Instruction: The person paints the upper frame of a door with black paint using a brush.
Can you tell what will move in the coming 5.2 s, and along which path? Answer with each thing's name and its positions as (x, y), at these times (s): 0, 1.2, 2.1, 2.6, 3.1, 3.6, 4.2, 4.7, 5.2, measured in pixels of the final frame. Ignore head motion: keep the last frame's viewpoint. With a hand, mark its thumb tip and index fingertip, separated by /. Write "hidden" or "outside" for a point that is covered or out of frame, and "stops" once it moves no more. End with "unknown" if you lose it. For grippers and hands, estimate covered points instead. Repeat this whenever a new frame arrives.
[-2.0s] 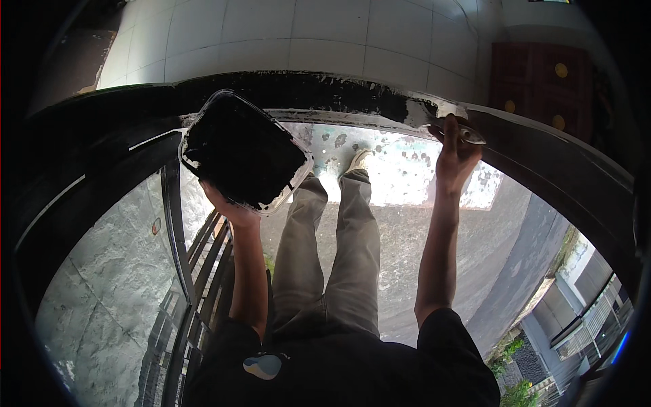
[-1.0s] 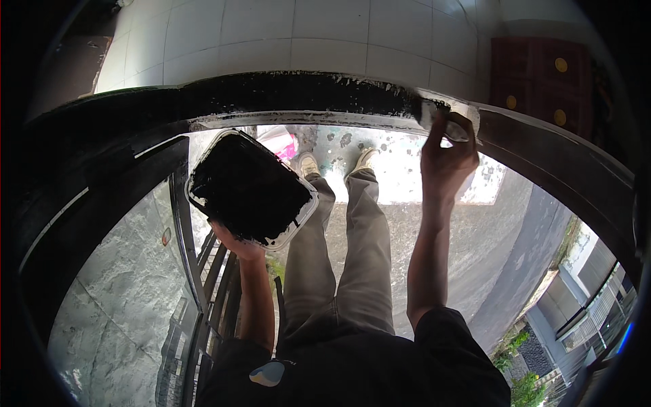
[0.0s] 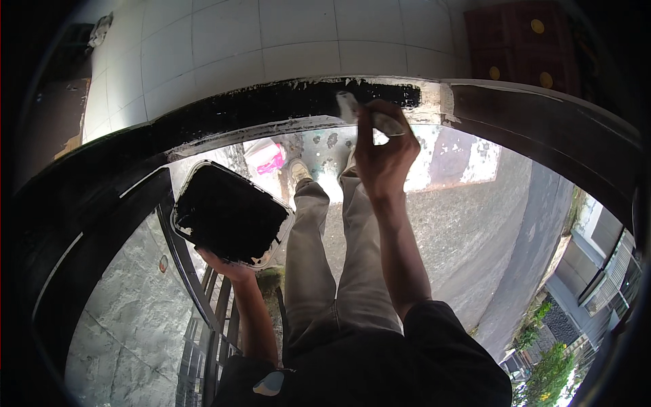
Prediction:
plastic tray of black paint: (232, 214) (235, 223) (231, 238) (228, 243) (233, 237) stops
paintbrush: (366, 114) (348, 138) (427, 105) (350, 87) (312, 88) (371, 87) (359, 87) (364, 87) (356, 85)
left hand: (239, 249)/(199, 247) (251, 254)/(205, 258) (242, 263)/(203, 261) (241, 267)/(204, 271) (230, 266)/(206, 256) (244, 262)/(209, 257) (250, 259)/(212, 262) (248, 260)/(211, 257) (241, 262)/(213, 255)
right hand: (361, 109)/(369, 107) (348, 143)/(353, 137) (429, 98)/(431, 99) (350, 75)/(354, 77) (310, 77)/(315, 80) (377, 74)/(379, 76) (373, 73)/(374, 70) (379, 73)/(375, 71) (370, 66)/(367, 67)

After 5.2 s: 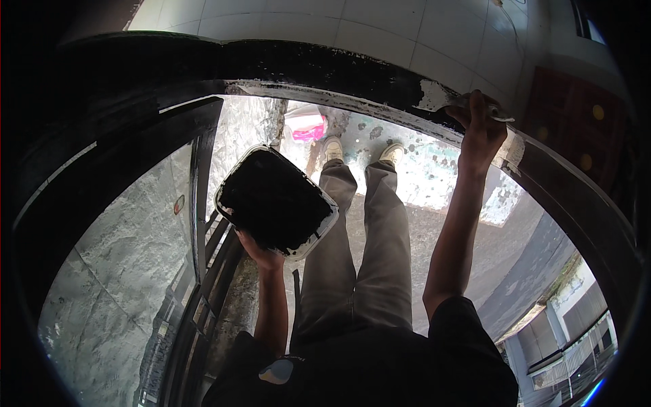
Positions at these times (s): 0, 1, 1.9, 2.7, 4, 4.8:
paintbrush: (459, 104) (451, 102) (433, 88) (434, 86) (408, 63) (431, 77)
left hand: (271, 229)/(241, 212) (279, 232)/(249, 218) (267, 238)/(249, 213) (252, 236)/(252, 205) (246, 231)/(249, 204) (267, 231)/(251, 207)
right hand: (481, 95)/(474, 93) (468, 95)/(460, 90) (443, 82)/(441, 77) (441, 73)/(441, 73) (421, 49)/(420, 52) (445, 64)/(443, 64)

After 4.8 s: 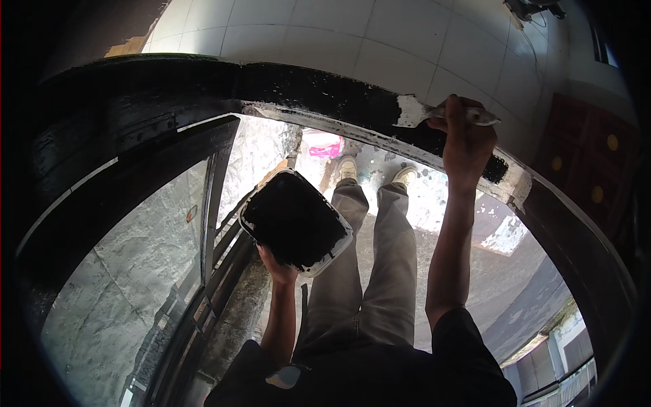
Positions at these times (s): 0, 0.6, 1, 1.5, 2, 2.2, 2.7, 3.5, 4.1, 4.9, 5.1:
plastic tray of black paint: (295, 222) (298, 223) (298, 225) (298, 219) (295, 212) (301, 209) (294, 207) (303, 200) (299, 210) (318, 223) (323, 225)
paintbrush: (439, 113) (437, 112) (435, 135) (478, 174) (507, 200) (458, 182) (512, 218) (495, 219) (510, 207) (444, 275) (448, 280)
left hand: (272, 247)/(259, 222) (265, 250)/(263, 223) (261, 245)/(261, 222) (296, 245)/(260, 231) (293, 242)/(252, 225) (296, 242)/(255, 227) (288, 238)/(249, 221) (279, 221)/(264, 186) (293, 240)/(256, 219) (304, 243)/(280, 211) (309, 247)/(287, 220)
right hand: (454, 101)/(453, 100) (449, 99)/(448, 99) (448, 122)/(449, 122) (474, 168)/(478, 166) (510, 197)/(513, 196) (457, 184)/(464, 182) (510, 224)/(514, 225) (483, 218)/(498, 220) (507, 211)/(513, 210) (439, 284)/(445, 286) (445, 290)/(450, 291)

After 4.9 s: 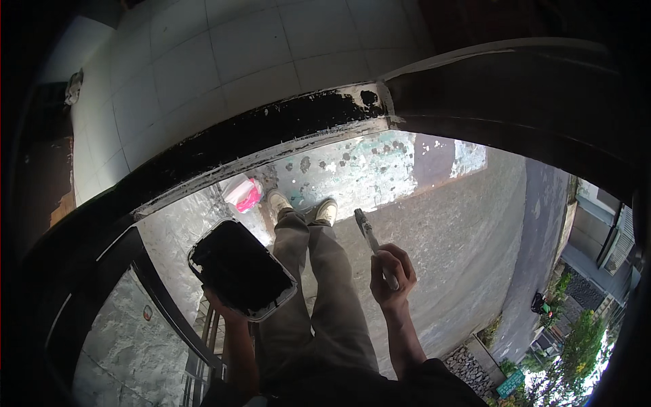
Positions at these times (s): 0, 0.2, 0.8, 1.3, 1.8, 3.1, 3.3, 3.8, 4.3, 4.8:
plastic tray of black paint: (242, 270) (245, 269) (256, 279) (255, 315) (253, 357) (212, 314) (223, 297) (227, 295) (225, 302) (232, 296)
paintbrush: (373, 245) (383, 247) (394, 187) (382, 123) (342, 133) (343, 119) (336, 120) (340, 110) (338, 118) (396, 114)
left hand: (242, 293)/(206, 278) (248, 294)/(211, 282) (261, 305)/(222, 298) (234, 344)/(219, 321) (253, 381)/(225, 374) (179, 336)/(187, 304) (197, 318)/(192, 298) (212, 316)/(201, 298) (213, 321)/(197, 304) (213, 318)/(204, 299)
right hand: (377, 256)/(380, 255) (388, 258)/(391, 257) (400, 203)/(405, 202) (371, 125)/(375, 118) (327, 131)/(327, 126) (338, 126)/(332, 111) (336, 122)/(332, 112) (343, 112)/(337, 105) (331, 110)/(330, 106) (395, 105)/(391, 105)

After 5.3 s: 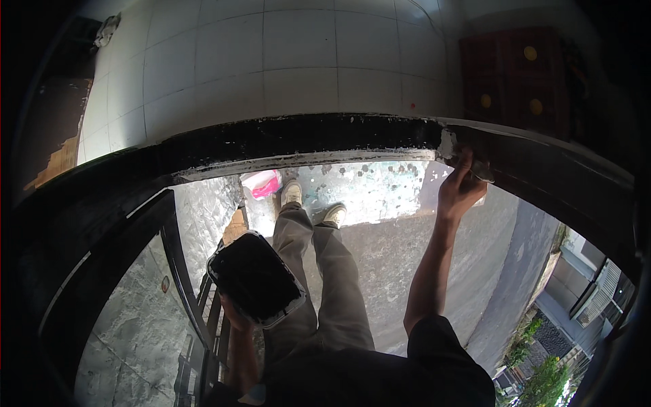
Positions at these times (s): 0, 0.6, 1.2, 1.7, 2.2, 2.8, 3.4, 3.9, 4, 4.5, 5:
plastic tray of black paint: (256, 279) (259, 280) (263, 284) (266, 283) (263, 282) (267, 282) (264, 280) (271, 279) (270, 283) (282, 278) (278, 281)
paintbrush: (460, 155) (457, 158) (439, 151) (390, 136) (385, 148) (400, 150) (411, 155) (427, 155) (429, 156) (435, 150) (438, 151)
left hand: (229, 297)/(225, 275) (242, 302)/(228, 278) (249, 304)/(231, 285) (239, 301)/(240, 277) (235, 303)/(230, 277) (244, 301)/(238, 276) (229, 295)/(237, 272) (248, 300)/(241, 276) (241, 295)/(243, 272) (256, 298)/(253, 272) (251, 298)/(255, 272)
right hand: (462, 147)/(456, 144) (460, 149)/(454, 145) (449, 142)/(439, 141) (394, 134)/(393, 130) (379, 144)/(375, 143) (404, 140)/(393, 139) (413, 149)/(405, 147) (438, 152)/(428, 148) (435, 150)/(427, 147) (441, 147)/(433, 143) (442, 148)/(437, 144)

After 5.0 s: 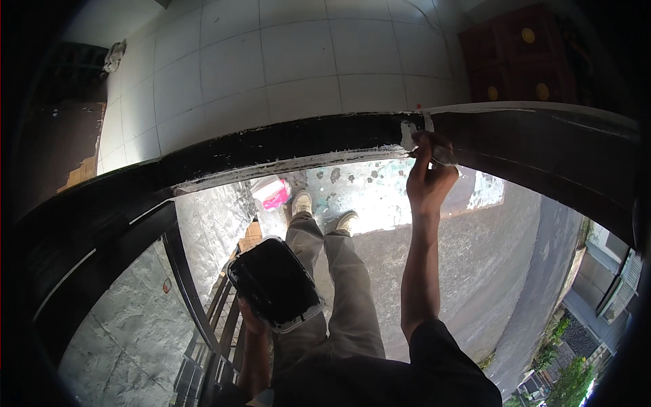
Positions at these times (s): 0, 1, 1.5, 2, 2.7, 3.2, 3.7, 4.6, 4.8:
plastic tray of black paint: (275, 285) (280, 286) (276, 289) (273, 287) (268, 284) (258, 284) (261, 285) (270, 280) (271, 279)
paintbrush: (422, 143) (435, 139) (431, 133) (434, 140) (384, 146) (441, 157) (384, 131) (391, 118) (399, 118)
left hand: (247, 300)/(253, 276) (258, 312)/(251, 285) (257, 307)/(252, 281) (248, 304)/(251, 280) (238, 299)/(237, 278) (251, 303)/(227, 284) (236, 299)/(235, 272) (236, 291)/(244, 272) (246, 292)/(247, 275)
right hand: (426, 139)/(422, 136) (437, 137)/(435, 134) (436, 131)/(432, 126) (431, 133)/(429, 126) (380, 153)/(380, 147) (431, 156)/(431, 151) (378, 127)/(374, 128) (390, 104)/(400, 107) (400, 103)/(408, 108)

